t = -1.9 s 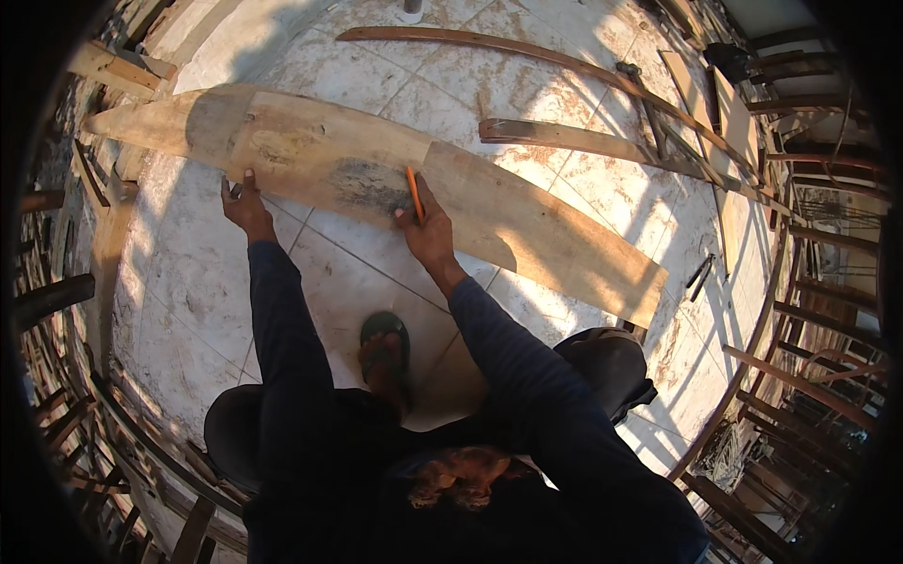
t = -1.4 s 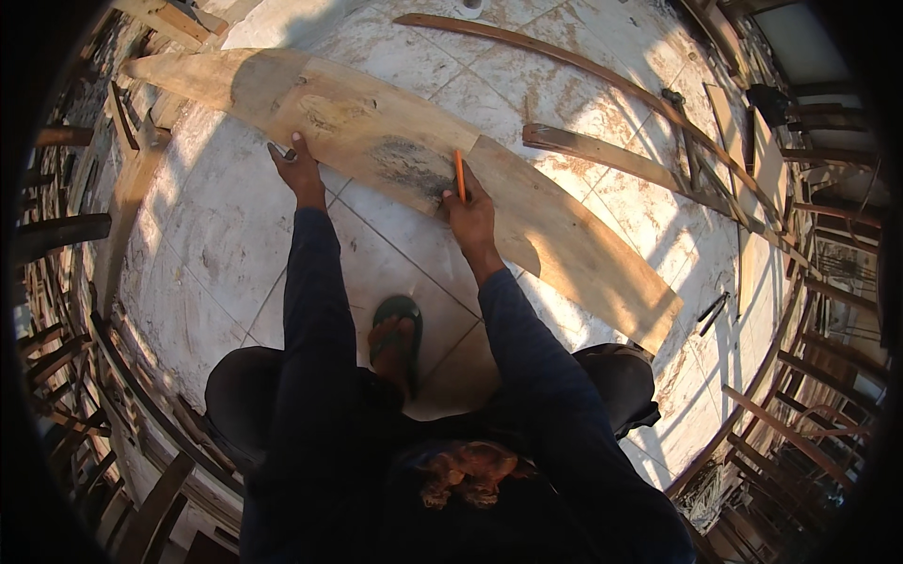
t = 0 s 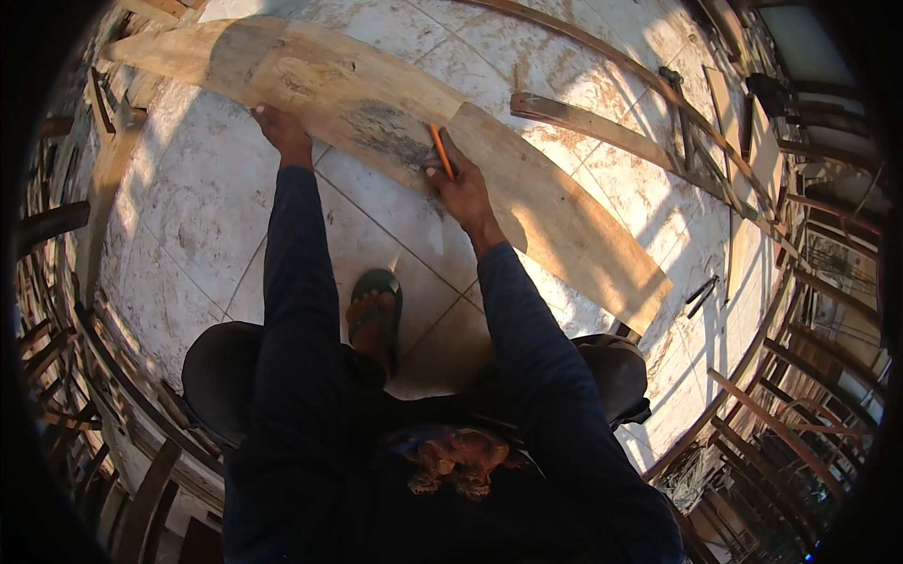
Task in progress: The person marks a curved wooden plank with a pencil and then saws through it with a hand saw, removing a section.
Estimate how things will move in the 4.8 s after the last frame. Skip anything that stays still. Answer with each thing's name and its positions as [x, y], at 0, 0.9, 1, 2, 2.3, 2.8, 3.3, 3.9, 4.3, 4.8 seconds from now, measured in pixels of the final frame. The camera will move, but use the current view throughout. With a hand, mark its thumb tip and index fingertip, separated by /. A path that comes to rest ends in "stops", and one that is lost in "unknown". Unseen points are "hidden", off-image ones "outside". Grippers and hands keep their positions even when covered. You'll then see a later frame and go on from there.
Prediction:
long curved wooden plank: [409, 134] [396, 117] [426, 138] [426, 138] [426, 138] [426, 138] [426, 138] [426, 138] [426, 138] [454, 151]
short stained wooden board: [350, 103] [309, 98] [295, 97] [294, 89] [312, 87] [359, 90] [378, 108] [334, 240] [326, 238] [372, 260]
orange pencil: [442, 152] [343, 62] [284, 49] outside outside [553, 189] [579, 359] stops
left hand: [255, 104]/[258, 94] [318, 99]/[310, 100] [326, 96]/[319, 100] [338, 89]/[331, 97] [325, 96]/[310, 110] [424, 145]/[440, 71] [359, 141]/[424, 96] [336, 189]/[328, 164] [323, 200]/[325, 171] [521, 157]/[517, 127]
right hand: [431, 171]/[445, 128] [383, 56]/[377, 95] [315, 49]/[322, 75] outside outside [597, 308]/[585, 325] [543, 349]/[553, 349] [603, 324]/[628, 328] [589, 320]/[576, 320] [593, 323]/[618, 332]

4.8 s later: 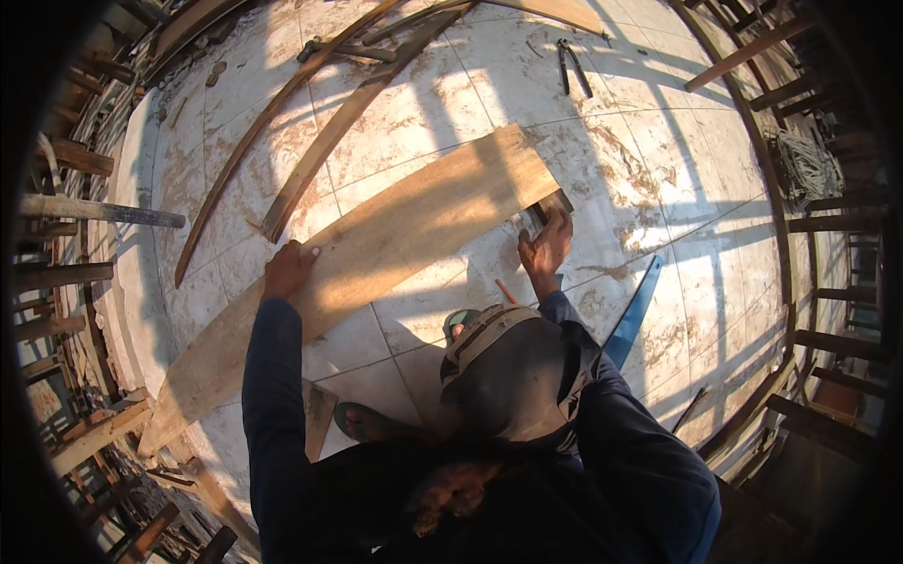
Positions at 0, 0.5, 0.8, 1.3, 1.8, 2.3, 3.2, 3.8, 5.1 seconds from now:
long curved wooden plank: [346, 265] [368, 220] [381, 219] [384, 223] [385, 217] [391, 245] stops
dark wooden block: [550, 210] [514, 216] [482, 234] [485, 248] stops
hand saw with white handle: [628, 324] [628, 324] [628, 324] [628, 324] [628, 324] [645, 312] [676, 215] [534, 251] [520, 251]
left hand: [318, 251]/[299, 240] [359, 182]/[335, 183] [383, 181]/[355, 181] [387, 193]/[361, 183] [404, 182]/[378, 176] [410, 186]/[393, 162] [458, 189]/[425, 162] [458, 204]/[428, 176] [454, 206]/[435, 175]
right hand: [528, 233]/[555, 208] [503, 243]/[533, 230] [469, 256]/[496, 227] [555, 329]/[570, 314] [574, 416]/[592, 405] [601, 406]/[619, 394] [715, 295]/[725, 265] [570, 328]/[580, 295] [558, 324]/[568, 294]

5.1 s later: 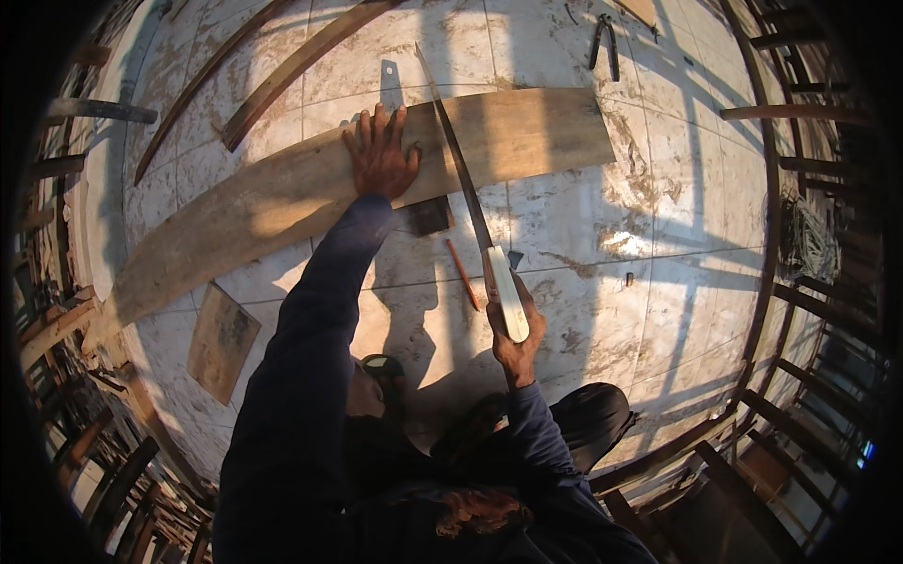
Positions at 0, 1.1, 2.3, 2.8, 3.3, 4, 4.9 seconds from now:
hand saw with white handle: [476, 211] [476, 254] [484, 228] [461, 251] [470, 205] [460, 147] [460, 167]
left hand: [418, 145]/[405, 107] [412, 144]/[407, 109] [422, 155]/[410, 119] [420, 164]/[409, 128] [422, 154]/[408, 120] [428, 152]/[419, 117] unknown
right hand: [494, 305]/[514, 275] [492, 352]/[507, 314] [500, 358]/[515, 311] [475, 354]/[488, 318] [494, 323]/[506, 282] [479, 248]/[491, 212] [486, 270]/[495, 233]

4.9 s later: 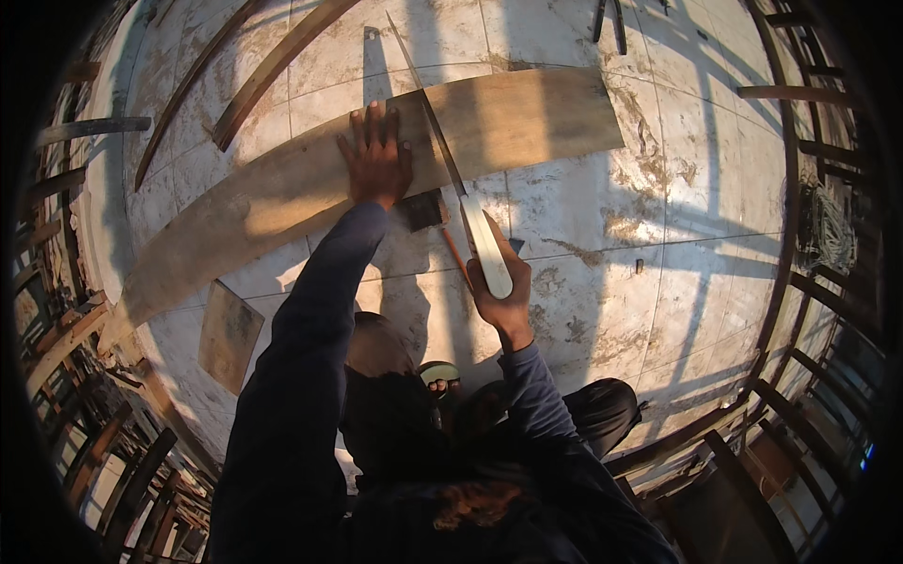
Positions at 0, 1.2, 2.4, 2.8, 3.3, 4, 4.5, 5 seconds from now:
hand saw with white handle: [447, 158] [449, 132] [454, 226] [443, 202] [472, 262] [447, 161] [461, 212] [476, 270]
right hand: [479, 265]/[488, 226] [471, 232]/[480, 202] [474, 321]/[486, 274] [465, 302]/[476, 258] [501, 366]/[512, 325] [467, 257]/[476, 220] [487, 321]/[497, 285] [509, 382]/[519, 347]

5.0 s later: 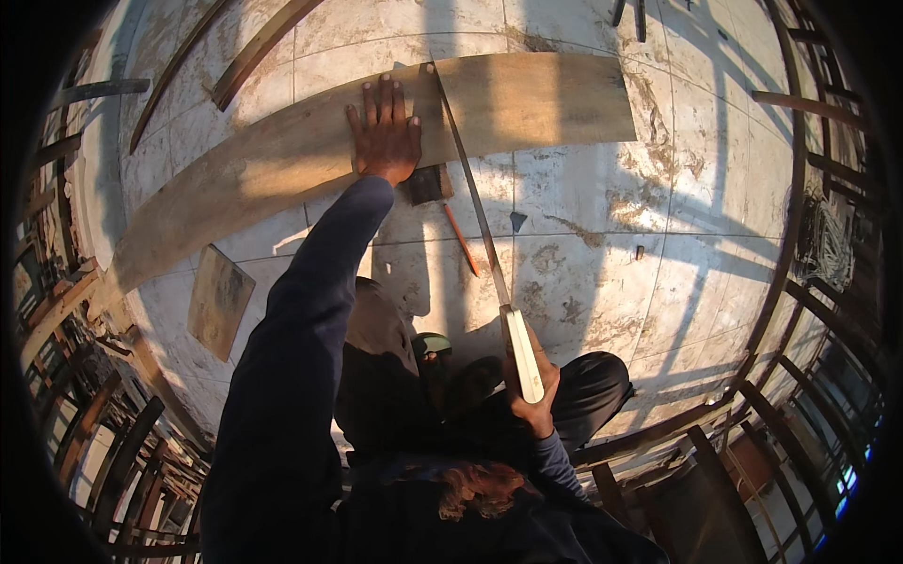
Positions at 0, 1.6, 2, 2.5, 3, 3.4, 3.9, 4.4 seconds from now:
hand saw with white handle: [487, 240] [481, 170] [478, 196] [495, 243] [493, 256] [490, 237] [484, 168] [481, 117]
right hand: [510, 359]/[524, 323] [496, 288]/[508, 244] [495, 307]/[507, 271] [513, 361]/[528, 320] [507, 364]/[522, 331] [505, 346]/[519, 309] [502, 285]/[515, 256] [490, 232]/[499, 202]

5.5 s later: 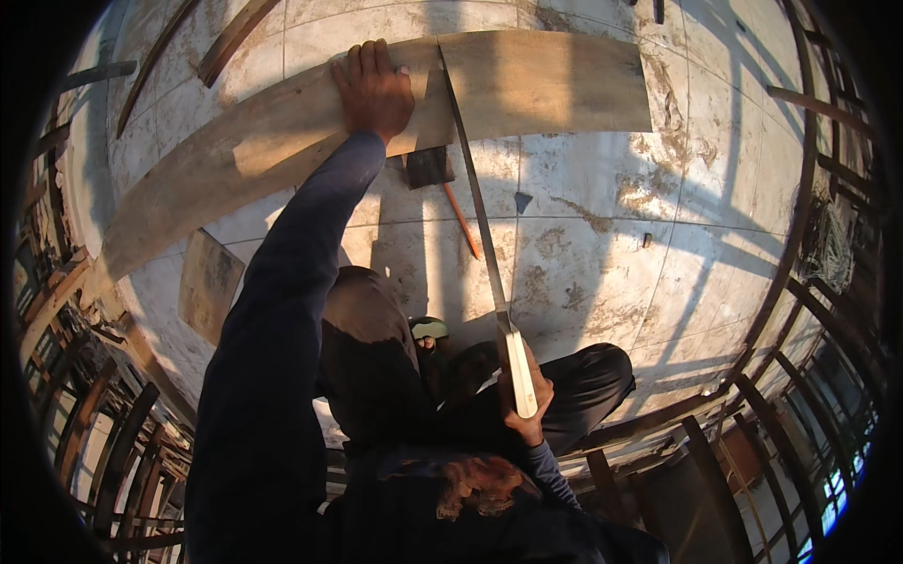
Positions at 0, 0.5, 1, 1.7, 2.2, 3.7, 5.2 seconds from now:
long curved wooden plank: [325, 120] [325, 120] [325, 120] [325, 120] [325, 120] [226, 165] [368, 97]
hand saw with white handle: [488, 247] [491, 226] [482, 133] [484, 244] [484, 231] [597, 213] [675, 238]
left hand: [404, 66]/[383, 40] [408, 63]/[389, 36] [414, 59]/[395, 30] [398, 69]/[381, 43] [402, 67]/[384, 40] [382, 67]/[365, 40] [373, 50]/[346, 59]
right hand: [504, 353]/[518, 318] [503, 323]/[519, 284] [498, 257]/[513, 219] [499, 344]/[514, 311] [502, 329]/[515, 298] [577, 329]/[605, 291] [631, 339]/[634, 336]

